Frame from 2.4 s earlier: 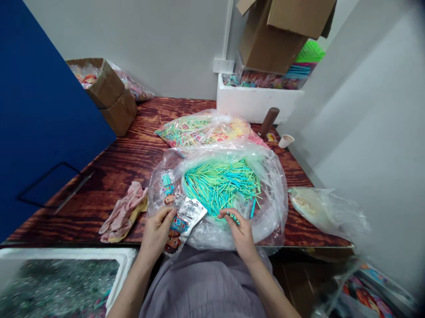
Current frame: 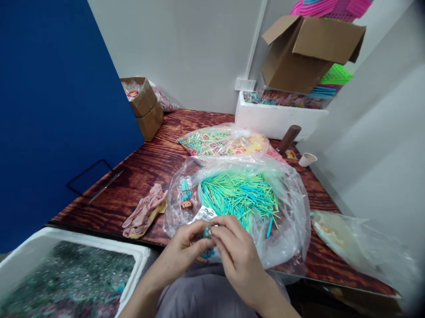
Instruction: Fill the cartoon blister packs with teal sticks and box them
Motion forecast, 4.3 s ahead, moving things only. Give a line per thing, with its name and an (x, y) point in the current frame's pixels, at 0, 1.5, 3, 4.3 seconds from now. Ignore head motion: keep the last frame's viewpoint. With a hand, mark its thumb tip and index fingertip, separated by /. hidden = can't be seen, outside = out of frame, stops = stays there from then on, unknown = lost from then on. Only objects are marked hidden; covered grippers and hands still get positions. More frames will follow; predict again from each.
cartoon blister pack: (209, 247) (186, 193) stops
bunch of teal and green sticks: (209, 232) (184, 185) stops
bunch of teal and green sticks: hidden hidden (250, 231) (263, 225)
left hand: (214, 241)/(218, 235) (202, 240)/(204, 220) (251, 211)/(256, 212) (198, 215)/(197, 209)
right hand: (216, 240)/(203, 237) (211, 202)/(209, 199) (238, 221)/(241, 223) (257, 224)/(250, 224)

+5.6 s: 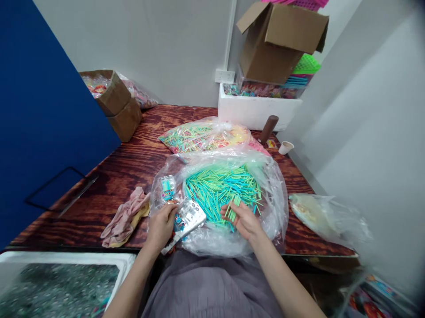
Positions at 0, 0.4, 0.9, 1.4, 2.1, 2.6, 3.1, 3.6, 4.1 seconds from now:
cartoon blister pack: (179, 223) (179, 223) (177, 224) (171, 227) (174, 226) (179, 228) (193, 234) (195, 236) (196, 228)
bunch of teal and green sticks: (233, 208) (223, 216) (217, 225) (218, 226) (221, 217) (220, 212) (220, 186) (210, 199) (199, 207)
left hand: (176, 209)/(180, 209) (176, 210)/(178, 210) (173, 211)/(176, 211) (169, 207)/(168, 206) (179, 212)/(182, 210) (181, 215)/(184, 213) (196, 220)/(200, 217) (198, 223)/(202, 221) (195, 217)/(198, 211)
right hand: (230, 202)/(230, 205) (216, 221)/(212, 216) (208, 228)/(204, 229) (209, 228)/(205, 229) (212, 219)/(209, 220) (211, 214)/(210, 216) (220, 181)/(217, 184) (204, 192)/(206, 196) (204, 202)/(202, 196)

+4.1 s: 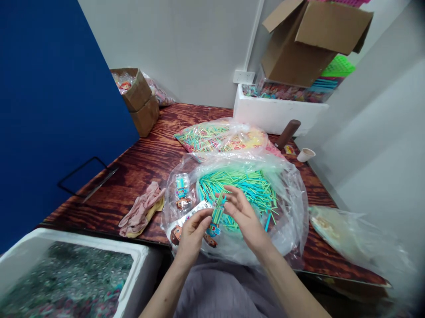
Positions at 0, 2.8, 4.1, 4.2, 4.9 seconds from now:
cartoon blister pack: (213, 230) (170, 182) (184, 189) stops
bunch of teal and green sticks: (218, 209) (167, 172) (182, 181) stops
left hand: (212, 218)/(214, 213) (166, 169)/(164, 168) (176, 187)/(176, 183) (175, 188)/(175, 185) (210, 200)/(214, 198)

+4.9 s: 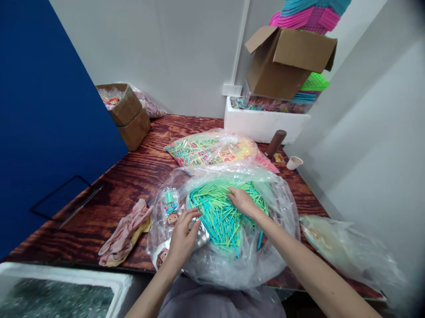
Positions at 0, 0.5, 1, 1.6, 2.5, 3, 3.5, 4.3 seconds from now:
cartoon blister pack: (179, 244) (179, 244) (179, 244) (179, 244) (181, 247) (174, 254) (169, 257) (158, 266)
bunch of green sticks: hidden (226, 199) (246, 236) (267, 255) (235, 251) (235, 250) (234, 245) (237, 239)
left hand: (199, 219)/(203, 216) (209, 199)/(211, 191) (227, 239)/(228, 219) (190, 236)/(189, 222) (180, 224)/(181, 227) (175, 230)/(174, 225) (170, 229)/(169, 224) (163, 236)/(163, 231)
right hand: (229, 195)/(229, 199) (223, 204)/(225, 211) (244, 238)/(239, 242) (261, 251)/(252, 249) (228, 247)/(219, 248) (227, 247)/(219, 248) (228, 243)/(223, 242) (236, 238)/(234, 241)

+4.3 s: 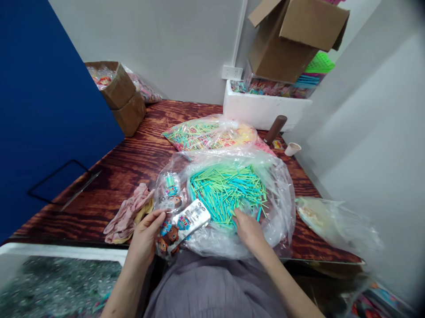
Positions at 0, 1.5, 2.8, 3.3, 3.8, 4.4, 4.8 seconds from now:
cartoon blister pack: (164, 238) (172, 236) (188, 242) (195, 247) (196, 241) (200, 231) (208, 227)
bunch of green sticks: (236, 217) (235, 227) (248, 201) (227, 203) (221, 209) (208, 201) (208, 214)
left hand: (167, 214)/(166, 211) (174, 217)/(172, 214) (193, 225)/(198, 223) (202, 230)/(208, 231) (201, 229)/(205, 227) (199, 216)/(198, 210) (213, 223)/(213, 219)
right hand: (236, 217)/(233, 219) (228, 226)/(223, 229) (241, 200)/(241, 206) (224, 197)/(223, 195) (221, 201)/(218, 205) (211, 211)/(211, 193) (221, 213)/(217, 193)

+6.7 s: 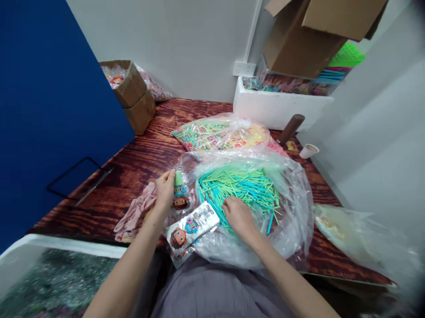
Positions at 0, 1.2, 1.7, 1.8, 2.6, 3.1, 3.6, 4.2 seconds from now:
bunch of teal and green sticks: hidden (233, 203) (245, 219) (250, 218) (286, 231) (267, 233) (256, 233) (255, 235)
left hand: (176, 171)/(177, 177) (212, 176)/(214, 169) (237, 191)/(241, 187) (234, 194)/(236, 189) (224, 227)/(226, 223) (197, 224)/(191, 210) (189, 212)/(184, 216) (182, 206)/(184, 204)
right hand: (226, 205)/(224, 207) (227, 202)/(233, 209) (239, 211)/(239, 212) (245, 209)/(244, 211) (283, 229)/(279, 228) (262, 231)/(254, 230) (252, 233)/(243, 231) (250, 234)/(242, 234)

